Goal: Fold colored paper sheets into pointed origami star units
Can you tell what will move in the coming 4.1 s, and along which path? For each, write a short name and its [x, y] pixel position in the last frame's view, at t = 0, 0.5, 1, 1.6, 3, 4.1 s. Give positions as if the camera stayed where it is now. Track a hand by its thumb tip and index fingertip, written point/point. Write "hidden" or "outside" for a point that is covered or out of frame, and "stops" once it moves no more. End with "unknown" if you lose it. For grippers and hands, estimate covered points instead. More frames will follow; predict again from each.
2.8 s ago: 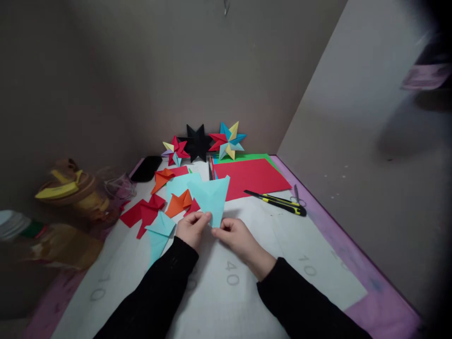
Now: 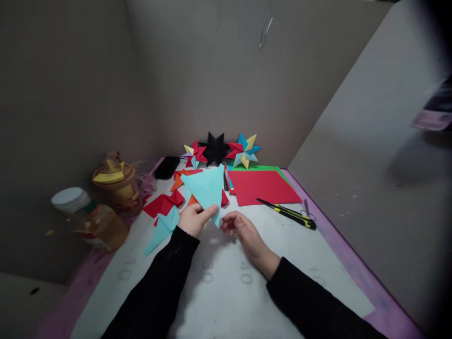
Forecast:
light blue folded paper triangle: [208, 188] [219, 207] [229, 198] [204, 195] [228, 205] [234, 208]
right hand: [234, 218]/[223, 223] [225, 236]/[231, 243] [230, 229]/[233, 235] [228, 232]/[232, 239] [236, 222]/[241, 229] [240, 220]/[237, 216]

